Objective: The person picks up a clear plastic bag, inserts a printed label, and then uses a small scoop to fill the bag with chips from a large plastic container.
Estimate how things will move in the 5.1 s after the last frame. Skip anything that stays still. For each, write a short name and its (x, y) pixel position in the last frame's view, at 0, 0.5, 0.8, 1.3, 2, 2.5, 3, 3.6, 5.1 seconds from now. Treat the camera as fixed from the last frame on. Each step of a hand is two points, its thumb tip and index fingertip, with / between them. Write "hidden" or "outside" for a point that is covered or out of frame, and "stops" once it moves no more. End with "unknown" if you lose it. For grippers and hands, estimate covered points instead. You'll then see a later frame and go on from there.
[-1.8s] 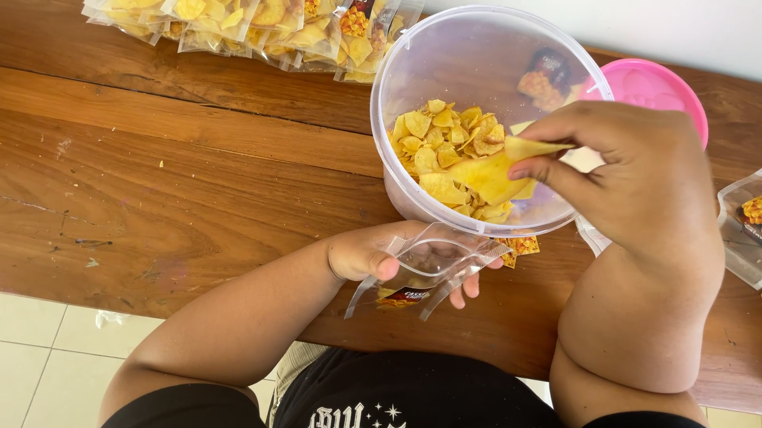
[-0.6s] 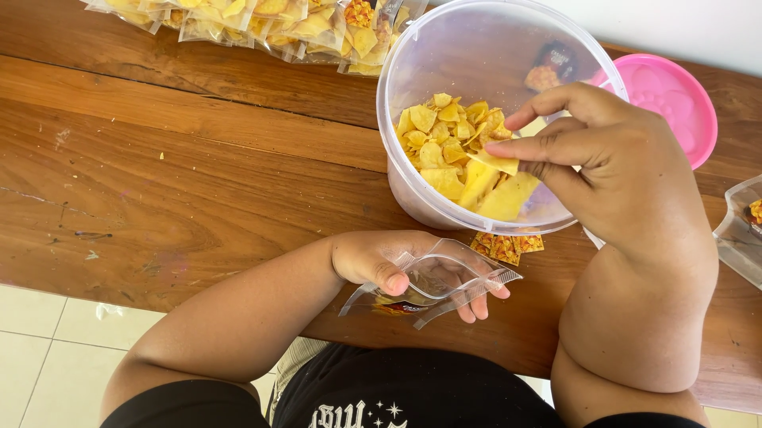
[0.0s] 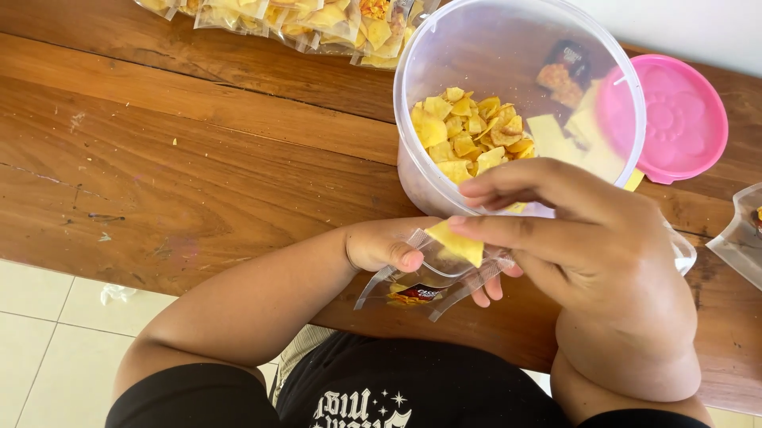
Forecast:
clear zip bag with cassava chips label: (431, 279) (440, 268) (439, 267) (441, 294) (462, 290) (459, 280) (452, 255) (445, 272) (448, 283)
yellow cassava chip piece: (457, 241) (438, 269) hidden hidden hidden hidden hidden hidden hidden
bunch of round cassava chips: hidden hidden hidden hidden hidden (497, 164) (520, 142) (476, 234) (435, 289)
left hand: (413, 262)/(491, 279) (420, 281)/(500, 271) (413, 287)/(506, 262) (409, 340)/(480, 293) (423, 329)/(506, 282) (423, 320)/(509, 275) (415, 288)/(502, 250) (420, 300)/(504, 281) (423, 314)/(508, 284)
right hand: (501, 208)/(458, 222) (488, 258)/(476, 236) (450, 335)/(461, 271) (495, 190)/(488, 151) (497, 190)/(491, 186) (520, 175)/(519, 164) (539, 150)/(541, 139) (494, 246)/(498, 236) (461, 350)/(447, 302)

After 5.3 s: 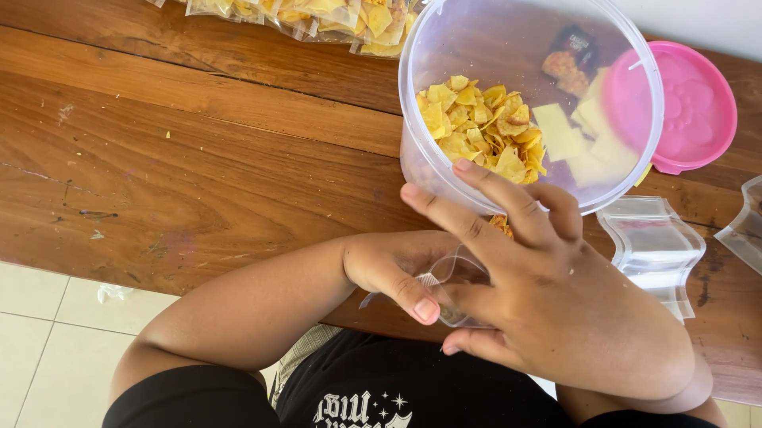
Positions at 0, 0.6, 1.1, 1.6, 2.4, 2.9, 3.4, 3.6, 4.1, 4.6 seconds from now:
clear zip bag with cassava chips label: (452, 289) (452, 273) (447, 254) (444, 247) (441, 247) (439, 240) (437, 231) (439, 233) stops
handful of small cassava chips: hidden hidden hidden hidden hidden hidden (537, 98) (549, 90) (529, 100) (521, 99)
left hand: (440, 317)/(513, 283) (431, 311)/(502, 285) (413, 285)/(509, 252) (415, 277)/(506, 242) (416, 277)/(507, 240) (412, 264)/(505, 219) (409, 253)/(501, 203) (412, 254)/(505, 211) (414, 250)/(504, 205) (417, 250)/(506, 207)
right hand: (446, 342)/(434, 307) (461, 369)/(488, 286) (497, 131)/(508, 104) (465, 168)/(479, 107) (492, 197)/(468, 130) (490, 174)/(468, 149) (521, 139)/(520, 100) (515, 123)/(532, 106) (513, 145)/(517, 107) (530, 123)/(519, 90)

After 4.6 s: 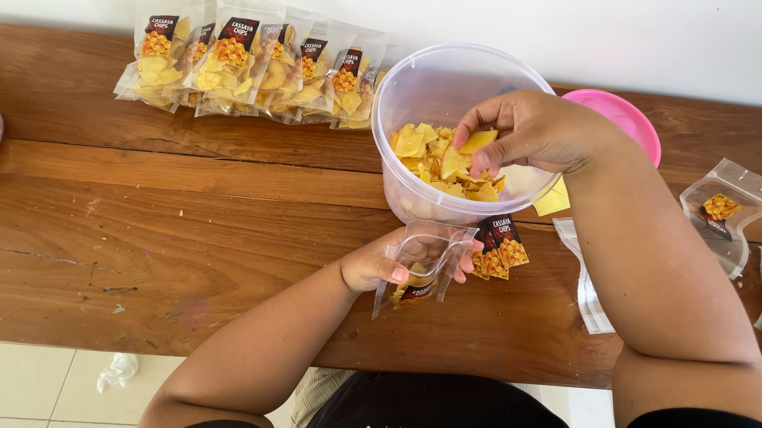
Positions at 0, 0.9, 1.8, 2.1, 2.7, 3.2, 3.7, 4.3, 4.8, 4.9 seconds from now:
clear zip bag with cassava chips label: (423, 266) (428, 257) (427, 278) (424, 279) (425, 277) (423, 280) (422, 276) (453, 256) (426, 290) (425, 293)
handful of small cassava chips: (469, 151) (499, 161) (470, 241) (459, 247) (476, 242) (439, 260) (422, 272) hidden hidden hidden
left hand: (402, 281)/(472, 237) (417, 285)/(473, 236) (423, 301)/(481, 270) (424, 300)/(475, 273) (425, 297)/(470, 275) (421, 297)/(464, 276) (409, 290)/(462, 272) (430, 310)/(479, 257) (437, 299)/(470, 281) (439, 307)/(455, 296)
right hand: (479, 168)/(468, 144) (490, 170)/(475, 157) (485, 240)/(447, 230) (462, 254)/(438, 233) (467, 249)/(445, 240) (459, 253)/(439, 245) (436, 309)/(435, 266) (479, 218)/(481, 229) (448, 333)/(467, 265) (448, 323)/(463, 276)

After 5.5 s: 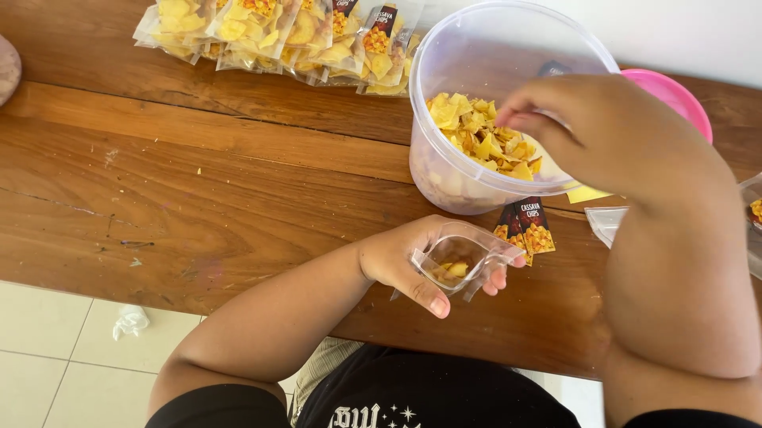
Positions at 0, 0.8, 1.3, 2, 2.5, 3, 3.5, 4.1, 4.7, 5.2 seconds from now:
clear zip bag with cassava chips label: (457, 265) (445, 242) (444, 241) (452, 240) (457, 268) (445, 265) (446, 263) (460, 232) (458, 232) (452, 238)
long yellow cassava chips: hidden hidden (476, 158) (526, 146) (475, 247) (454, 259) (450, 274) hidden hidden hidden
left hand: (443, 315)/(512, 259) (437, 289)/(500, 214) (427, 267)/(492, 212) (425, 256)/(496, 217) (429, 277)/(501, 270) (430, 273)/(488, 272) (437, 272)/(506, 259) (482, 271)/(502, 219) (458, 213)/(482, 203) (448, 216)/(457, 205)
right hand: (522, 116)/(500, 124) (475, 193)/(470, 189) (471, 169)/(479, 165) (536, 152)/(531, 146) (492, 242)/(498, 245) (469, 255)/(457, 236) (456, 322)/(448, 276) (490, 215)/(483, 236) (498, 219)/(498, 176) (498, 217)/(522, 232)

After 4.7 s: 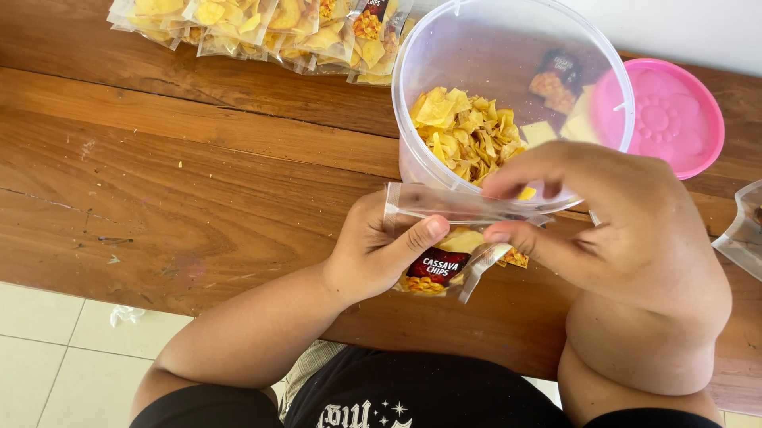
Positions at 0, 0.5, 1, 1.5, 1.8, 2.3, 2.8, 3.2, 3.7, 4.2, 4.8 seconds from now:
clear zip bag with cassava chips label: (446, 244) (435, 251) (436, 255) (456, 256) (458, 268) (439, 276) (445, 279) (442, 272) (432, 313) (359, 251) (206, 139)
left hand: (447, 224)/(474, 212) (437, 224)/(447, 212) (434, 229)/(451, 225) (422, 216)/(440, 219) (444, 245)/(442, 243) (440, 235)/(446, 234) (428, 222)/(442, 240) (421, 211)/(438, 230) (434, 242)/(445, 250) (287, 160)/(337, 170) (215, 193)/(212, 168)
right hand: (490, 230)/(492, 184) (490, 229)/(517, 245) (485, 241)/(512, 252) (504, 227)/(525, 236) (470, 258)/(472, 228) (449, 221)/(470, 231) (473, 229)/(515, 239) (504, 212)/(519, 236) (468, 253)/(507, 256) (393, 272)/(432, 216) (259, 179)/(268, 159)

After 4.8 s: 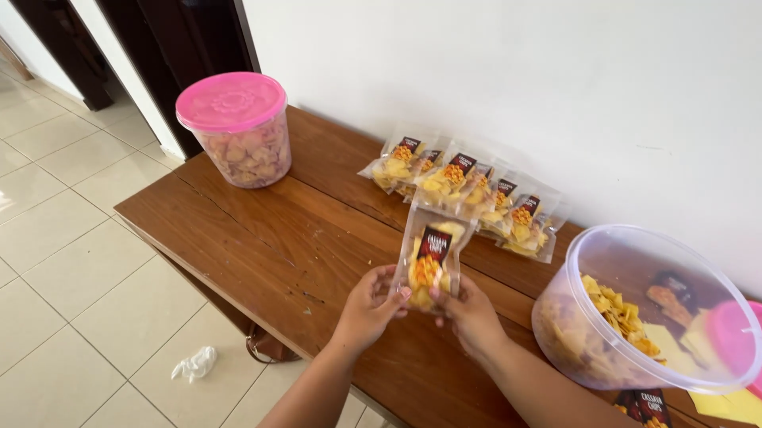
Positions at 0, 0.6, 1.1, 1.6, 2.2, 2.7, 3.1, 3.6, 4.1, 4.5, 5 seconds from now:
clear zip bag with cassava chips label: (431, 256) (421, 156) (421, 151) (420, 172) stops
empty clear zip bag: outside outside outside outside outside outside outside outside (643, 396) (613, 382) (611, 364)
left hand: (408, 290)/(401, 273) (401, 179)/(390, 169) (414, 191)/(397, 167) (415, 194)/(412, 188) (556, 388)/(549, 386) outside outside outside/(626, 397) (586, 413)/(622, 369) (580, 413)/(604, 362) (577, 382)/(613, 344)
right hand: (430, 291)/(432, 279) (426, 171)/(459, 161) (422, 180)/(434, 172) (420, 208)/(422, 201) (577, 405)/(576, 394) outside outside outside (617, 395)/(690, 382) (592, 410)/(601, 375) outside/(550, 398)

